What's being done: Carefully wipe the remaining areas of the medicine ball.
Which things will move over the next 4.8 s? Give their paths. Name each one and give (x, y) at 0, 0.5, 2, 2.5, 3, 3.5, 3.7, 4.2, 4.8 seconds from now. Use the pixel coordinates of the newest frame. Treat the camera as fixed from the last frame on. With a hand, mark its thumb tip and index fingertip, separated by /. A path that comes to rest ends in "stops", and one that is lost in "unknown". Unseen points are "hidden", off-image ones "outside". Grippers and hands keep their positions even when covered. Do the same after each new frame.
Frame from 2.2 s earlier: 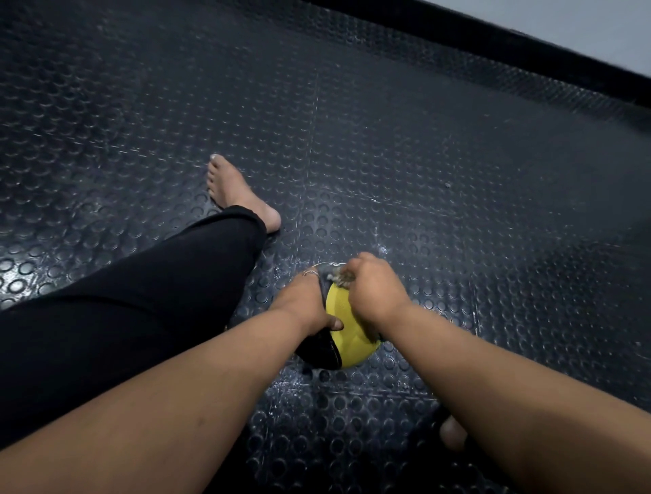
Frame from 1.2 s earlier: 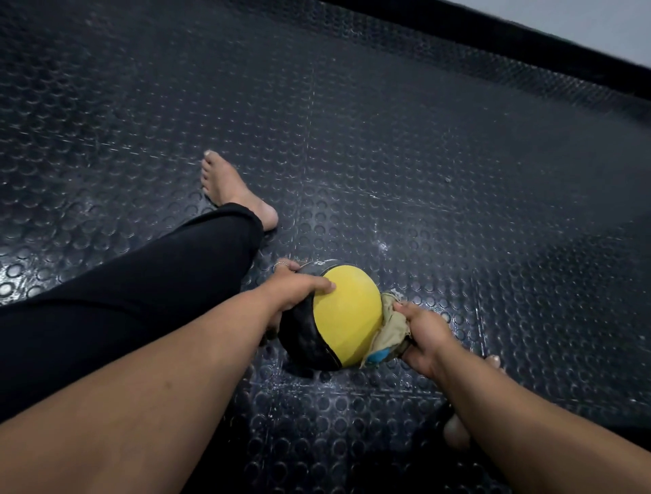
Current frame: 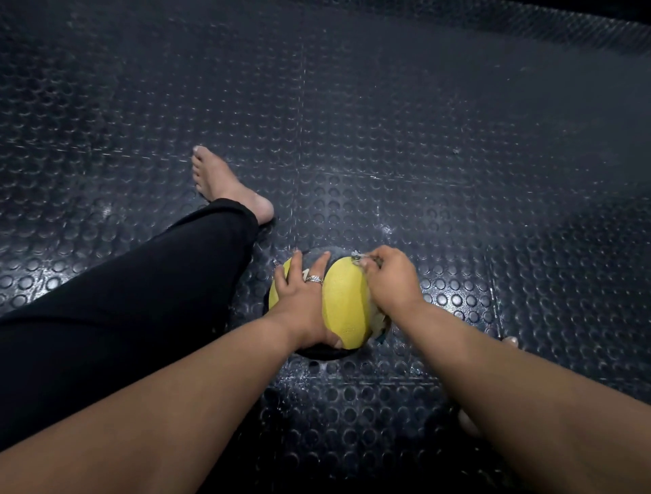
beige cleaning cloth with blue patch: (374, 306) (368, 308) (355, 269) (345, 259) (388, 299) (394, 302) (359, 267) (352, 259) (358, 256)
left hand: (342, 344)/(323, 249) (346, 340)/(325, 246) (346, 343)/(328, 250) (343, 338)/(324, 245) (350, 344)/(335, 249) (356, 347)/(342, 251) (359, 344)/(344, 250) (345, 334)/(335, 243) (343, 334)/(342, 240)
right hand: (363, 254)/(365, 257) (363, 264)/(360, 263) (361, 264)/(358, 262) (360, 253)/(351, 252) (362, 252)/(360, 251) (365, 255)/(358, 253) (362, 265)/(355, 260) (361, 256)/(349, 250) (366, 253)/(360, 241)

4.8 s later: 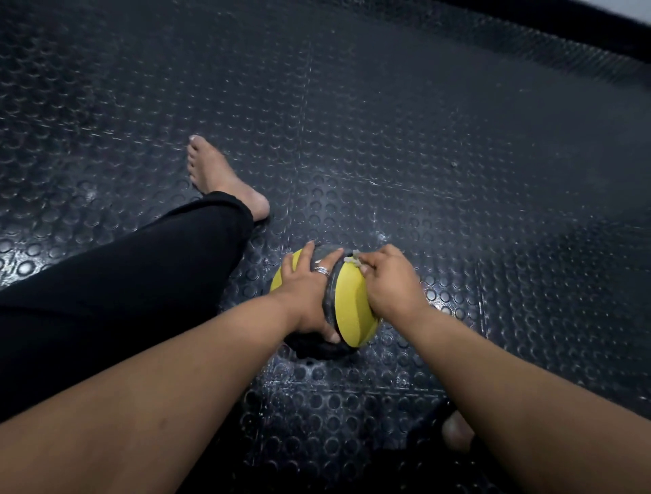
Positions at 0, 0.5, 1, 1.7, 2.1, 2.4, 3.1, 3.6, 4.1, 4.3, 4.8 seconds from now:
beige cleaning cloth with blue patch: (355, 262) (341, 280) (337, 296) (365, 281) (341, 284) (391, 328) (373, 290) (379, 320) (331, 259) (354, 240) (377, 294)
left hand: (335, 342)/(340, 245) (340, 341)/(342, 246) (341, 333)/(340, 244) (342, 332)/(337, 243) (332, 340)/(330, 247) (327, 338)/(327, 246) (329, 338)/(332, 247) (333, 346)/(343, 253) (327, 312)/(327, 238) (338, 320)/(325, 236) (340, 321)/(325, 236)
right hand: (363, 259)/(358, 247) (351, 291)/(340, 274) (343, 305)/(333, 296) (371, 280)/(365, 265) (347, 290)/(340, 268) (393, 285)/(387, 278) (374, 255)/(367, 256) (388, 294)/(380, 299) (342, 265)/(338, 251) (365, 241)/(360, 235) (382, 260)/(377, 264)

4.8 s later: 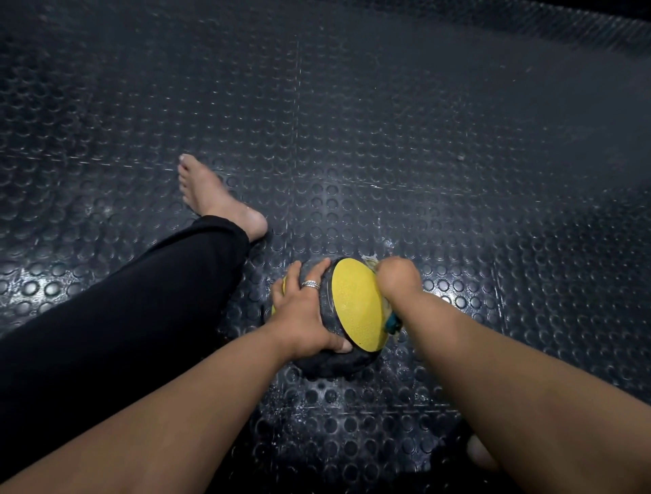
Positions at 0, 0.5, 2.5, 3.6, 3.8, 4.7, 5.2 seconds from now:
yellow and black medicine ball: (332, 315) (338, 322) (354, 322) (353, 297) (348, 296) (343, 295) (343, 299)
beige cleaning cloth with blue patch: (388, 309) (413, 357) (397, 331) (415, 310) (397, 308) (359, 261) (366, 259)
left hand: (349, 347)/(327, 254) (360, 325)/(315, 259) (343, 347)/(355, 274) (371, 318)/(347, 233) (373, 326)/(346, 235) (370, 329)/(339, 237) (367, 335)/(338, 243)
right hand: (390, 272)/(385, 275) (402, 319)/(393, 331) (399, 293)/(398, 269) (411, 271)/(407, 254) (401, 269)/(395, 256) (369, 245)/(362, 242) (376, 253)/(370, 247)

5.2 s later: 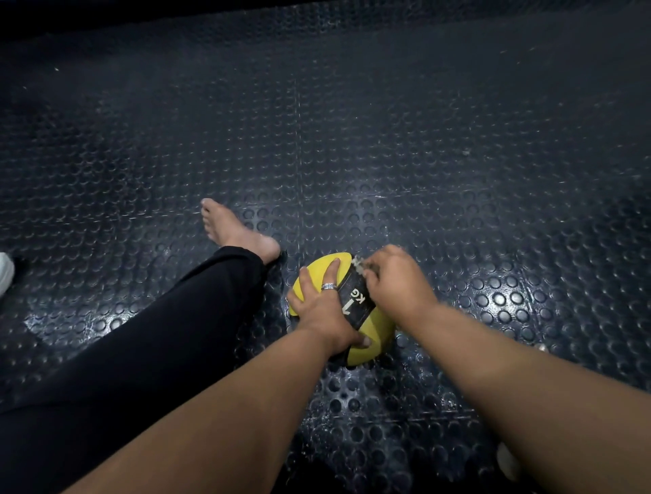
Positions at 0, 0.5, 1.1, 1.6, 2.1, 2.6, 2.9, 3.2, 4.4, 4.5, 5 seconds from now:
yellow and black medicine ball: (344, 309) (340, 307) (345, 306) (339, 304) (344, 308) (343, 310) (344, 307) (341, 310) (312, 329) stops
beige cleaning cloth with blue patch: (361, 269) (340, 297) (360, 259) (347, 258) (373, 284) (376, 289) (374, 290) (372, 306) (309, 310) (324, 294) (358, 322)
left hand: (370, 341)/(334, 257) (362, 325)/(333, 255) (371, 337)/(335, 254) (366, 337)/(331, 252) (370, 346)/(335, 259) (370, 348)/(337, 260) (371, 342)/(338, 256) (362, 343)/(327, 257) (332, 356)/(293, 273) (337, 355)/(296, 272) (343, 352)/(301, 270)
right hand: (369, 262)/(365, 257) (341, 292)/(336, 292) (363, 255)/(362, 255) (352, 251)/(350, 250) (359, 250)/(358, 252) (363, 252)/(362, 253) (359, 252)/(357, 256) (343, 268)/(344, 268) (322, 318)/(313, 304) (333, 296)/(327, 284) (358, 295)/(351, 288)

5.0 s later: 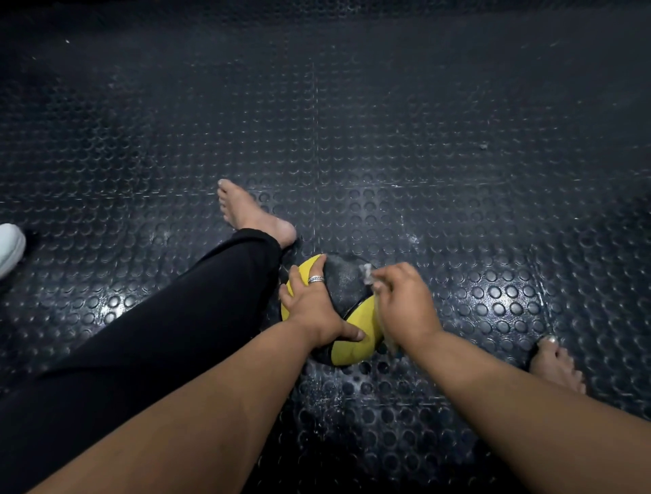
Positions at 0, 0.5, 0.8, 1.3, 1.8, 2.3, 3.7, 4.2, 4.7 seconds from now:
beige cleaning cloth with blue patch: (378, 306) (383, 316) (375, 319) (389, 318) (383, 300) (387, 314) (360, 300) (360, 291) (365, 286)
left hand: (364, 334)/(323, 253) (365, 330)/(322, 251) (364, 333)/(322, 253) (360, 337)/(320, 255) (365, 337)/(323, 254) (370, 347)/(330, 260) (350, 310)/(337, 250) (356, 315)/(341, 248) (373, 338)/(343, 256)
right hand: (380, 279)/(372, 273) (380, 276)/(373, 273) (379, 270)/(375, 265) (384, 272)/(376, 267) (377, 259)/(371, 255) (382, 266)/(377, 264) (361, 305)/(363, 309) (366, 295)/(362, 293) (367, 282)/(366, 282)

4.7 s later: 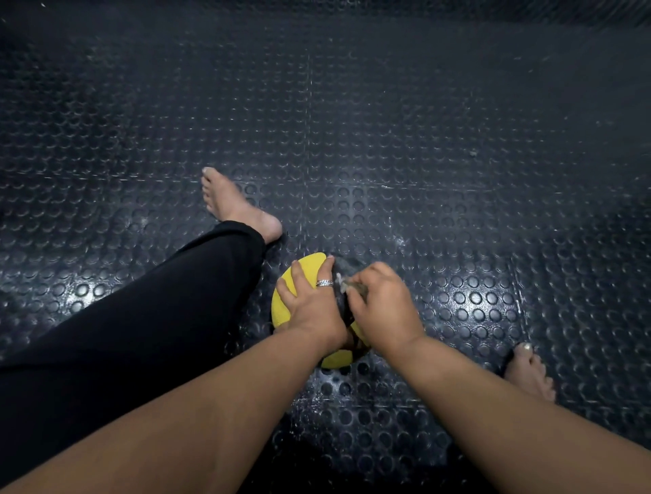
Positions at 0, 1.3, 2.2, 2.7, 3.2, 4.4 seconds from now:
yellow and black medicine ball: (328, 310) (327, 314) (329, 328) (328, 324) (330, 327) (325, 317)
beige cleaning cloth with blue patch: (350, 287) (364, 317) (353, 302) (365, 320) (367, 323) (359, 299)
left hand: (356, 339)/(330, 254) (346, 311)/(295, 252) (361, 363)/(324, 271) (359, 356)/(324, 265) (363, 360)/(327, 268) (355, 340)/(324, 254)
right hand: (352, 282)/(351, 282) (354, 290)/(351, 275) (362, 297)/(355, 293) (361, 295)/(358, 290) (365, 288)/(357, 287) (362, 282)/(358, 280)

